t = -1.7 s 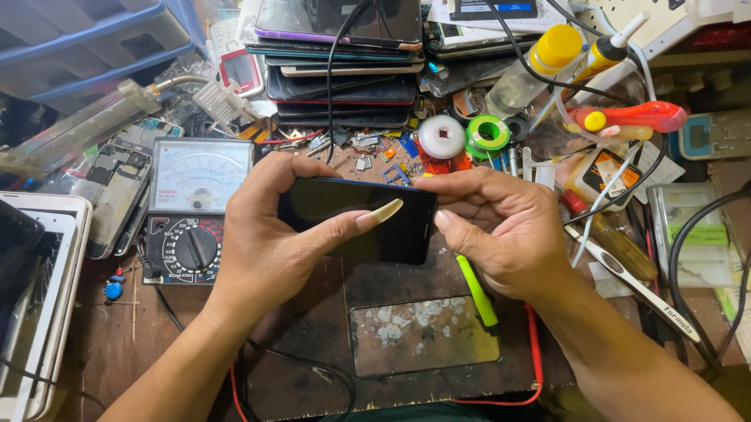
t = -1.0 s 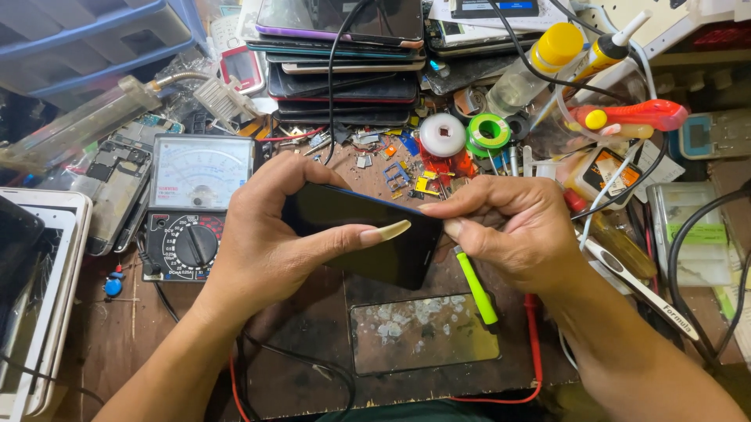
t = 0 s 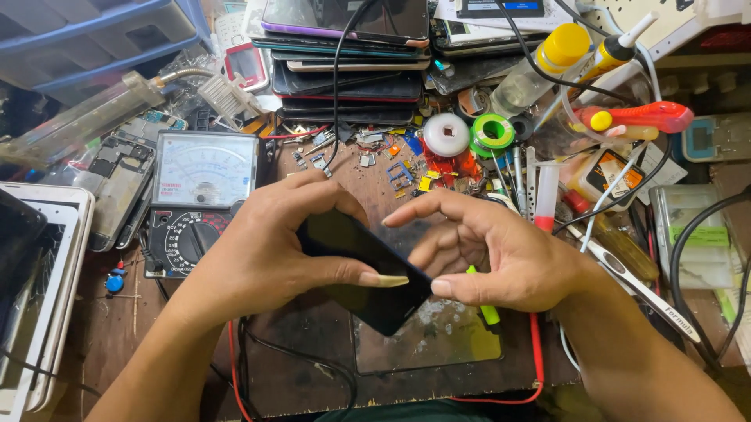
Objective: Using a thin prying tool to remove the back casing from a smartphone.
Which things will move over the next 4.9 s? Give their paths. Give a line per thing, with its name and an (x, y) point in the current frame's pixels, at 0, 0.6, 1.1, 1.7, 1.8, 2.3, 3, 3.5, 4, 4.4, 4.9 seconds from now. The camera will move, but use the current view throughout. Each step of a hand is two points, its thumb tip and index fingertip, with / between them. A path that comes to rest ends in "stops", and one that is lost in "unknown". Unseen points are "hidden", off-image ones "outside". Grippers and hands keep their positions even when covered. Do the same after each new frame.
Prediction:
black smartphone with blue casing: (363, 270) (348, 199) (336, 196) (338, 197) (338, 199) (353, 213) (360, 223) (360, 221) (357, 220) (362, 226) (364, 225)
left hand: (379, 283)/(364, 234) (376, 207)/(340, 152) (362, 204)/(329, 156) (363, 205)/(335, 154) (365, 208)/(336, 157) (384, 225)/(368, 169) (391, 235)/(372, 181) (391, 237)/(370, 180) (393, 237)/(370, 186) (394, 241)/(374, 189) (396, 242)/(377, 178)
right hand: (428, 292)/(387, 228) (398, 257)/(393, 200) (413, 263)/(389, 199) (418, 261)/(393, 203) (418, 262)/(394, 208) (409, 284)/(389, 216) (413, 276)/(396, 217) (415, 274)/(397, 210) (412, 275)/(396, 211) (415, 275)/(400, 213) (416, 270)/(403, 189)

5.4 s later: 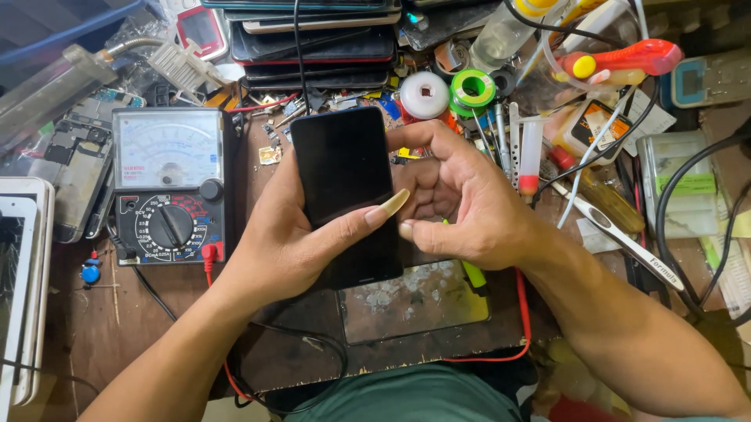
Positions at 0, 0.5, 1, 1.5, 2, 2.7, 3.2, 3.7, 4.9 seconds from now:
black smartphone with blue casing: (347, 197) (356, 205) (369, 226) (373, 232) (366, 218) (372, 234) (370, 194) (346, 177) (357, 224)
left hand: (379, 213)/(358, 135) (382, 221)/(363, 142) (391, 249)/(390, 169) (393, 252)/(395, 183) (388, 237)/(380, 156) (391, 259)/(398, 181) (377, 222)/(354, 166) (322, 157)/(330, 129) (362, 193)/(366, 186)
right hand: (400, 233)/(380, 148) (406, 223)/(390, 136) (417, 206)/(400, 132) (422, 189)/(406, 151) (414, 198)/(395, 128) (428, 189)/(413, 158) (436, 163)/(432, 139) (421, 176)/(420, 155) (411, 199)/(394, 180)

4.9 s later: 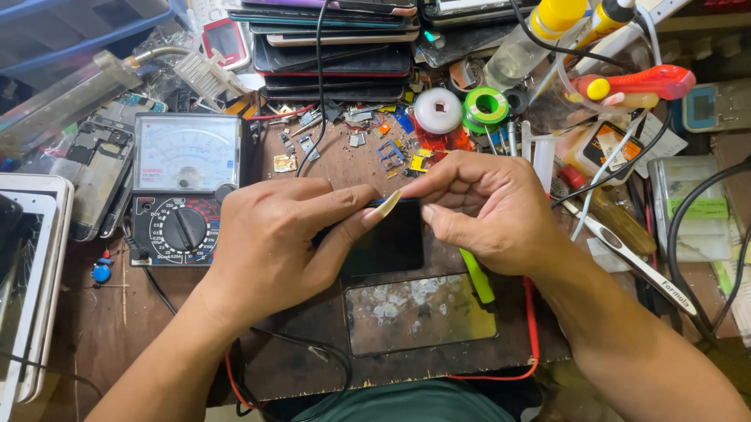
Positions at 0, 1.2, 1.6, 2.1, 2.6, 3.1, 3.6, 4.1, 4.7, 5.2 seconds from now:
black smartphone with blue casing: (367, 236) (351, 169) (328, 167) (325, 171) (327, 172) (331, 173) (343, 187) (380, 248) (337, 173) (389, 195)
left hand: (374, 206)/(378, 199) (351, 180)/(308, 125) (329, 159)/(300, 118) (320, 156)/(299, 113) (325, 164)/(305, 122) (329, 169)/(314, 130) (345, 187)/(333, 131) (388, 241)/(402, 177) (340, 176)/(315, 129) (405, 249)/(317, 120)
right hand: (421, 213)/(405, 194) (412, 213)/(435, 175) (414, 221)/(394, 180) (412, 223)/(393, 184) (414, 230)/(401, 192) (418, 239)/(400, 196) (413, 244)/(390, 184) (424, 222)/(410, 157) (410, 226)/(394, 157) (453, 196)/(425, 161)

